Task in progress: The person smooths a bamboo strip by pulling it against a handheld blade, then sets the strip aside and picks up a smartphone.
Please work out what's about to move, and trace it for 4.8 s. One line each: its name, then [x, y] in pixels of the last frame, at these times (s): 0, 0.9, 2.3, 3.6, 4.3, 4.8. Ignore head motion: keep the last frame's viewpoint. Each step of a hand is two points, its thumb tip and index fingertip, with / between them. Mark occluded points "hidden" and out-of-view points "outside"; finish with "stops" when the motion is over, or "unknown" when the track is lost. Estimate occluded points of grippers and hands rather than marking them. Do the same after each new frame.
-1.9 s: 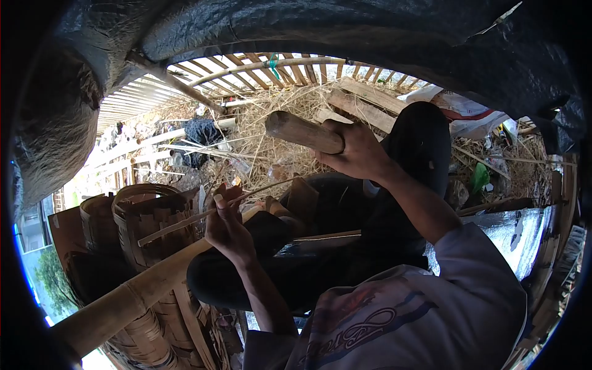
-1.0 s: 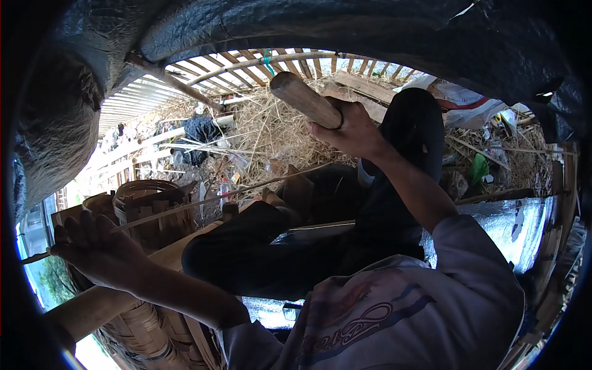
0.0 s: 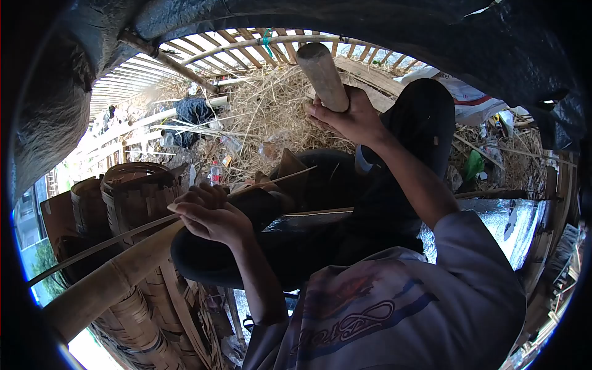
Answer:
long thin bamboo strip: [171, 217] [247, 249] [271, 259] [272, 261] [252, 248] [260, 246]
knife with wooden handle: [326, 80] [336, 164] [336, 176] [336, 170] [344, 156] [332, 160]
left hand: [174, 205]/[202, 210] [269, 197]/[278, 194] [288, 201]/[278, 189] [291, 199]/[279, 187] [279, 195]/[272, 180] [283, 195]/[278, 177]
right hand: [316, 112]/[320, 107] [323, 170]/[324, 165] [323, 179]/[324, 172] [320, 173]/[321, 168] [328, 163]/[331, 158] [315, 167]/[316, 160]

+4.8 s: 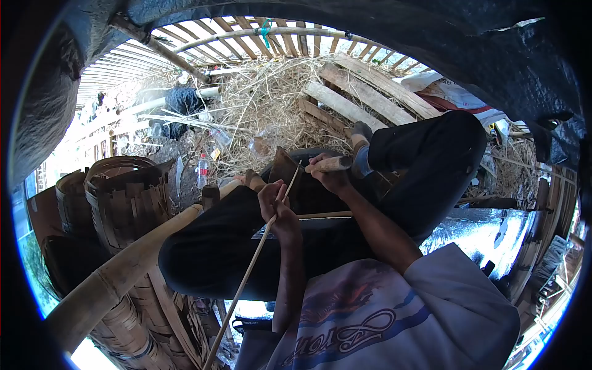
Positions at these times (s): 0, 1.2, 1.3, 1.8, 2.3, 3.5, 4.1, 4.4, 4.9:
long thin bamboo strip: [254, 257] [247, 258] [247, 259] [247, 260] [244, 261] [246, 260] [248, 249] stops
knife with wooden handle: [329, 165] [325, 164] [330, 156] [324, 153] [323, 157] [324, 154] [315, 157] [312, 159] [310, 163]

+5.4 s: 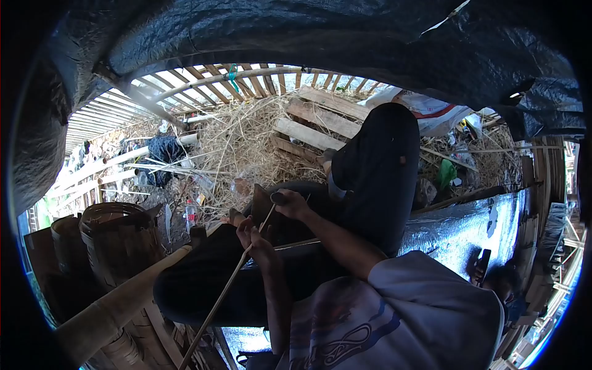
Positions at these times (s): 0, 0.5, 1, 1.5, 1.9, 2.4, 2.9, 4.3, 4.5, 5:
long thin bamboo strip: [232, 277] [233, 276] [233, 277] [234, 277] [239, 277] [241, 274] [241, 273] [233, 280] [236, 284] [210, 287]
knife with wooden handle: [278, 199] [275, 199] [273, 201] [273, 200] [271, 209] [271, 208] [276, 203] [273, 215] stops
left hand: [253, 228]/[248, 219] [256, 226]/[250, 216] [258, 226]/[250, 216] [257, 226]/[250, 215] [263, 218]/[261, 209] [269, 210]/[263, 207] [267, 209]/[261, 207] [251, 213]/[251, 208] [257, 215]/[251, 209] [236, 226]/[236, 221]
right hand: [276, 207]/[277, 198] [275, 207]/[277, 199] [274, 207]/[276, 200] [274, 207]/[276, 200] [275, 211]/[274, 203] [274, 211]/[273, 205] [362, 145]/[374, 114] [268, 218]/[269, 207] [268, 224]/[264, 212] [270, 224]/[268, 216]

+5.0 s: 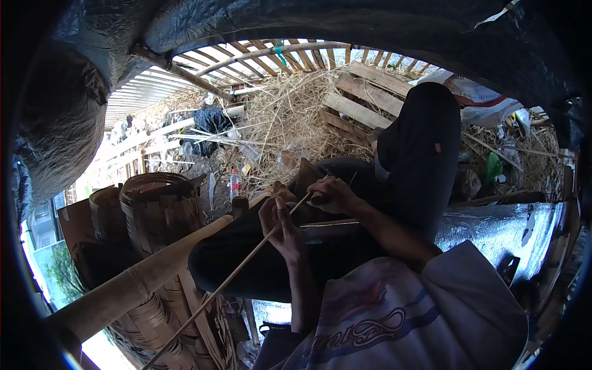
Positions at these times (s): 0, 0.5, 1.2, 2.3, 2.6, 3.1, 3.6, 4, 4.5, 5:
long thin bamboo strip: [245, 262] [213, 262] [217, 265] [215, 264] [213, 262] [211, 261] [215, 257] [219, 257] [225, 251] [221, 251]
knife with wooden handle: [320, 195] [331, 172] [351, 153] [345, 182] [348, 178] [350, 177] [352, 179] [348, 177] [342, 166] [339, 158]
left hand: [278, 204]/[278, 198] [213, 242]/[237, 241] [205, 249]/[229, 245] [201, 254]/[223, 248] [197, 251]/[220, 246] [202, 270]/[219, 242] [205, 266]/[225, 245] [208, 266]/[228, 246] stops
right hand: [313, 202]/[311, 193] [322, 178]/[321, 172] [342, 145]/[347, 147] [335, 180]/[339, 171] [334, 178]/[337, 174] [342, 169]/[346, 168] [341, 172]/[345, 172] [336, 171]/[341, 173] [330, 158]/[335, 160] [325, 164]/[330, 163]

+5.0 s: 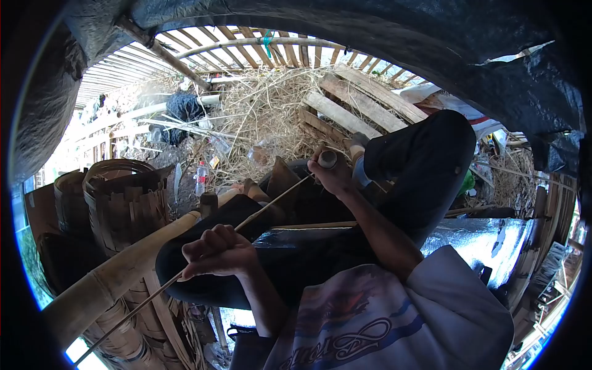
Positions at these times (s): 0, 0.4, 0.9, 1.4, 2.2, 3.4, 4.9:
long thin bamboo strip: [196, 261] [195, 264] [196, 265] [194, 261] [196, 263] [197, 260] [220, 245]
left hand: [181, 278]/[206, 250] [182, 278]/[207, 250] [181, 280]/[205, 255] [179, 274]/[205, 251] [181, 275]/[205, 252] [177, 274]/[202, 249] [188, 260]/[216, 242]

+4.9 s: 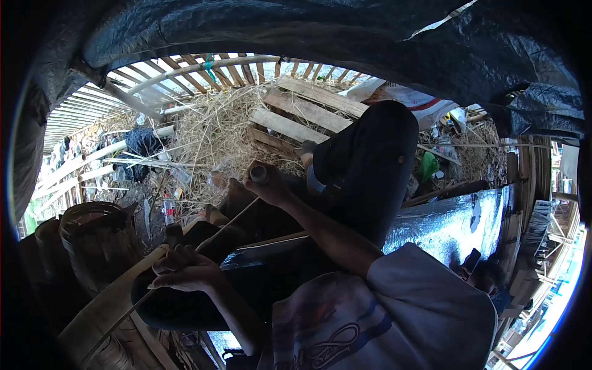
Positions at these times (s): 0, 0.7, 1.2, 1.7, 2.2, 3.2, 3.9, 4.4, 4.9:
knife with wooden handle: [258, 176] [259, 172] [262, 169] [263, 168] [257, 179] [267, 173] [265, 177] [276, 169] [264, 171]
left hand: [151, 287]/[173, 268] [156, 264]/[182, 264] [156, 260]/[183, 264] [156, 257]/[181, 261] [156, 260]/[182, 262] [153, 261]/[180, 261] [152, 258]/[181, 261] [151, 261]/[179, 264] [157, 269]/[180, 262]
right hand: [247, 183]/[252, 180] [247, 180]/[251, 178] [249, 179]/[253, 176] [250, 176]/[254, 175] [245, 185]/[251, 184] [254, 177]/[258, 176] [259, 178]/[262, 179] [266, 171]/[268, 171] [252, 175]/[254, 177]

